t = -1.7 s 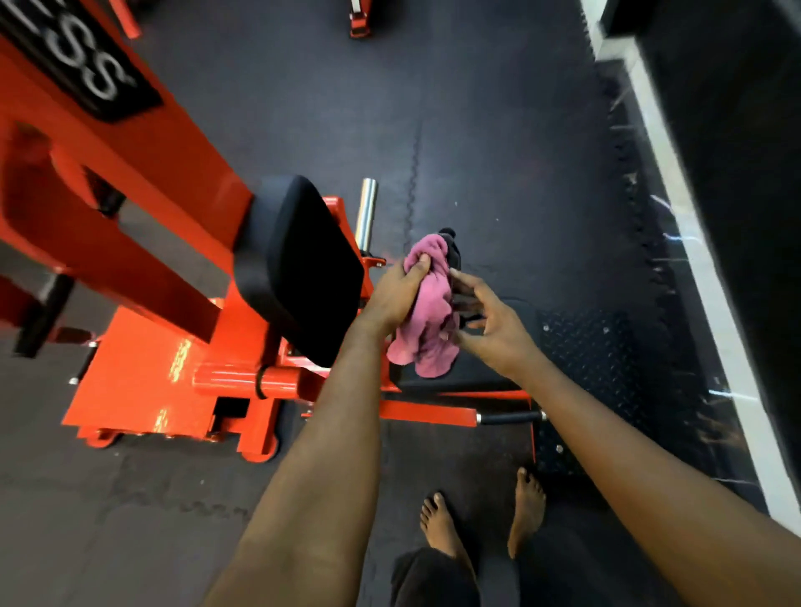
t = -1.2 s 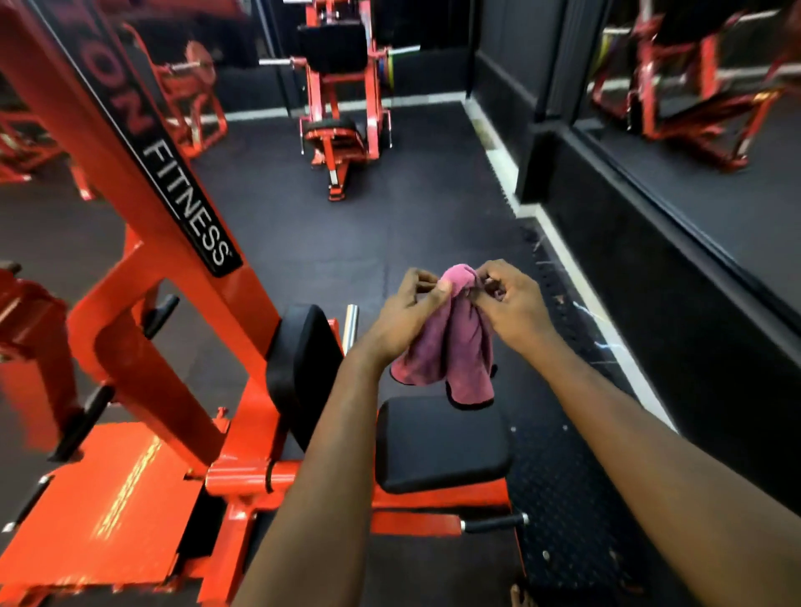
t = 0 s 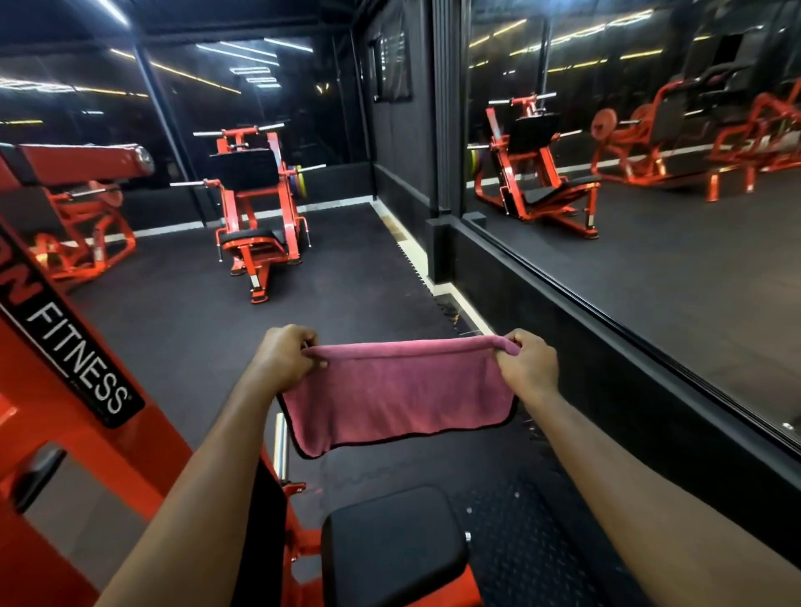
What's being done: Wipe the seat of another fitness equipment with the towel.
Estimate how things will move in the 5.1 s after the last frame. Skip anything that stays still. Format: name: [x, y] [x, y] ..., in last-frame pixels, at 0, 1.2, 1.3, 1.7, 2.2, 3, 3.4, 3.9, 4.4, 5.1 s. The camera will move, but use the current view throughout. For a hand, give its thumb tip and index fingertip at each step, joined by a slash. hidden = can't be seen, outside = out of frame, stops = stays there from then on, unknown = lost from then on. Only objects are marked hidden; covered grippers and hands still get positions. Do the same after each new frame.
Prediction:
pink towel with black trim: [400, 390] [548, 315] [550, 310] [541, 282] [472, 211] [397, 187] [367, 182] [345, 172] [321, 173] [287, 179]
left hand: [320, 365]/[313, 360] [526, 259]/[527, 265] [529, 256]/[535, 264] [519, 248]/[515, 249] [445, 201]/[446, 188] [396, 174]/[388, 163] [355, 178]/[352, 176] [331, 167]/[331, 166] [306, 170]/[306, 170] [275, 180]/[275, 180]
right hand: [502, 351]/[499, 355] [541, 275]/[546, 272] [539, 274]/[541, 272] [527, 252]/[522, 247] [471, 192]/[468, 186] [394, 180]/[394, 178] [369, 173]/[368, 172] [347, 166]/[347, 166] [321, 166]/[321, 163] [286, 172]/[284, 173]

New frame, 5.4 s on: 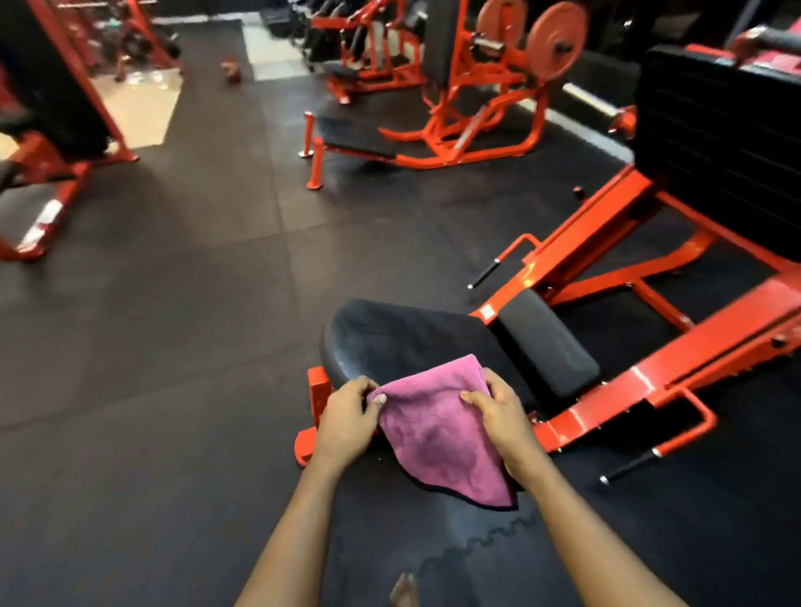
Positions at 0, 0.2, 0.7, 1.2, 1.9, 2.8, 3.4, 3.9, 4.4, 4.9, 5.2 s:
pink towel with black trim: [443, 432] [438, 406] [446, 362] [442, 338] [407, 386] [380, 374] [363, 350] [358, 338] stops
left hand: [380, 397]/[379, 401] [380, 385]/[380, 386] [368, 385]/[374, 378] [356, 397]/[348, 390] [349, 420]/[359, 406] [337, 417]/[340, 402] [333, 382]/[333, 383] [333, 376]/[336, 378] [329, 375]/[330, 373] stops
right hand: [464, 395]/[461, 392] [452, 372]/[448, 369] [449, 338]/[442, 334] [442, 317]/[442, 317] [393, 408]/[377, 401] [363, 396]/[343, 390] [340, 365]/[325, 353] [331, 350]/[321, 336] stops

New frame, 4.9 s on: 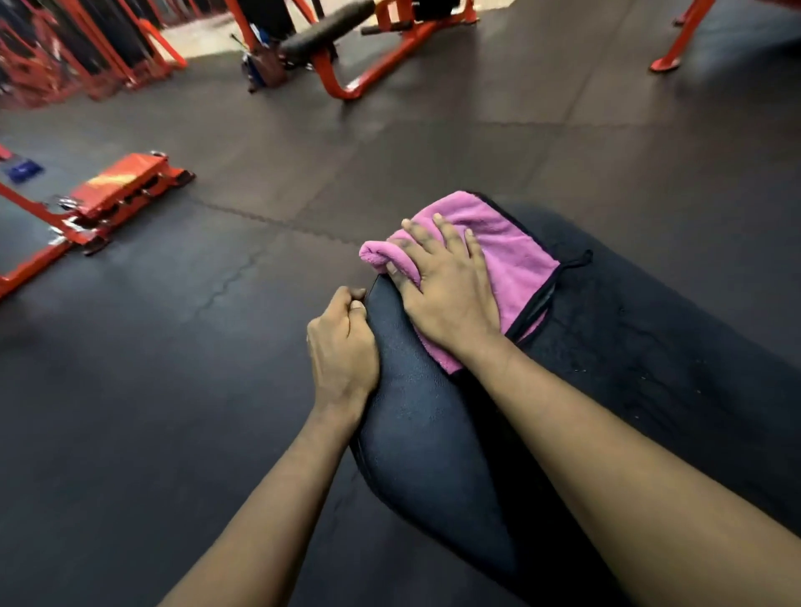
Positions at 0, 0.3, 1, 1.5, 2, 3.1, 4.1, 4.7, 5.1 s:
pink towel with black trim: [466, 273] [463, 270] [454, 266] [484, 247] [512, 232] [550, 228] [440, 319] [467, 461] [466, 450]
left hand: [354, 305]/[371, 301] [351, 298]/[365, 300] [353, 295]/[364, 305] [363, 252]/[372, 277] [386, 233]/[386, 261] [384, 235]/[393, 268] [351, 294]/[375, 299] [371, 285]/[367, 304] [371, 285]/[364, 306]
right hand: [395, 263]/[393, 239] [397, 260]/[397, 235] [400, 260]/[398, 237] [421, 233]/[420, 214] [455, 210]/[458, 195] [500, 192]/[493, 194] [373, 337]/[354, 321] [408, 500]/[383, 454] [384, 467]/[371, 404]

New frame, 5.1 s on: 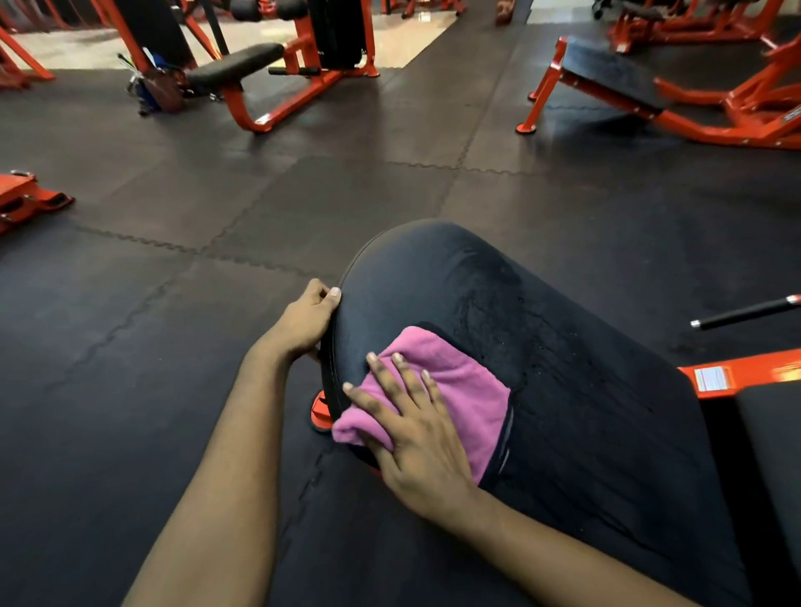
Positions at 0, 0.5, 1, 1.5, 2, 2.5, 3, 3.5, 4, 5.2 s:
pink towel with black trim: [432, 403] [438, 324] [472, 265] [531, 273] [459, 243] [553, 295] [478, 262] [531, 289] [506, 290] [525, 336]
left hand: [336, 288]/[330, 307] [339, 249]/[352, 263] [374, 234]/[361, 266] [372, 234]/[362, 266] [368, 233]/[364, 260] [368, 232]/[366, 258] [362, 234]/[362, 257] [362, 236]/[361, 256] [358, 238]/[357, 257] [367, 240]/[366, 262]
right hand: [368, 429]/[352, 380] [379, 304]/[373, 273] [428, 230]/[430, 227] [502, 239]/[506, 245] [420, 222]/[419, 212] [521, 261]/[515, 261] [439, 248]/[436, 228] [489, 257]/[489, 251] [469, 284]/[470, 262] [464, 312]/[465, 299]

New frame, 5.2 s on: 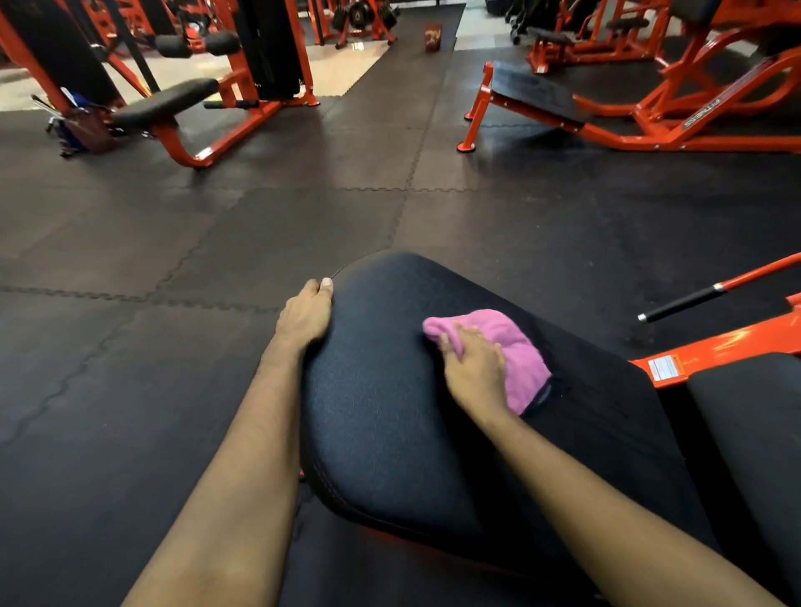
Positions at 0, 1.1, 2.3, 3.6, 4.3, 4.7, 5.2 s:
pink towel with black trim: [493, 358] [455, 469] [560, 500] [501, 316] [542, 523] [613, 579] outside
left hand: [324, 280]/[326, 301] [306, 363]/[292, 333] [372, 444]/[371, 428] [369, 447]/[377, 434] [407, 474]/[389, 444] [437, 529]/[435, 476] outside
right hand: [432, 342]/[431, 328] [394, 475]/[388, 431] [518, 448]/[508, 432] [460, 297]/[456, 288] [477, 514]/[463, 489] [587, 526]/[576, 513] [714, 591]/outside

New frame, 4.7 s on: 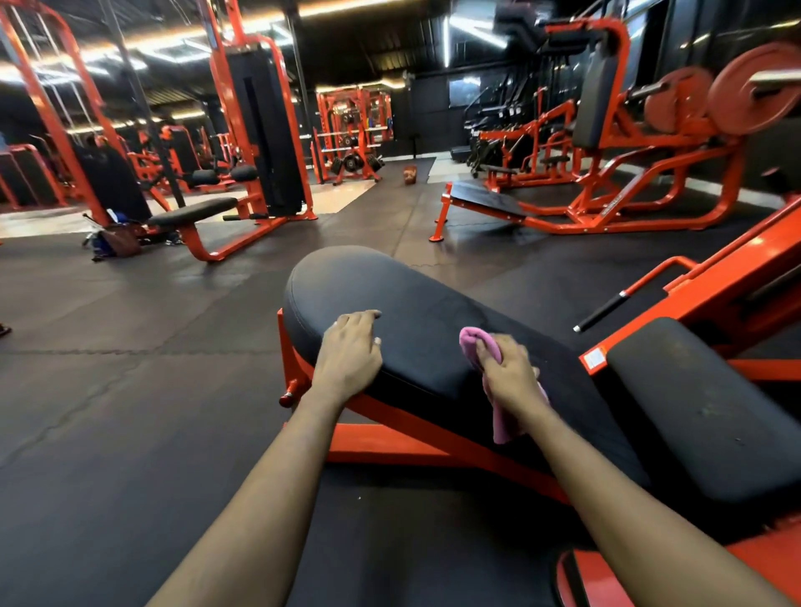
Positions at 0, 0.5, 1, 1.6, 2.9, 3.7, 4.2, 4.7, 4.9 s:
pink towel with black trim: [501, 382] [490, 379] [436, 351] [441, 336] [504, 316] [474, 308] [499, 326] [514, 346] [480, 332]
left hand: [375, 338]/[375, 311] [429, 347]/[420, 342] [424, 297]/[410, 300] [416, 265]/[411, 268] [416, 266]/[406, 275] [417, 265]/[408, 275] [426, 277]/[425, 276] [423, 288]/[428, 280] [421, 290]/[427, 281]
right hand: [476, 342]/[472, 343] [521, 312]/[521, 320] [426, 320]/[450, 308] [423, 312]/[428, 302] [490, 299]/[490, 307] [451, 297]/[453, 294] [486, 316]/[488, 310] [494, 337]/[501, 325] [459, 330]/[465, 317]

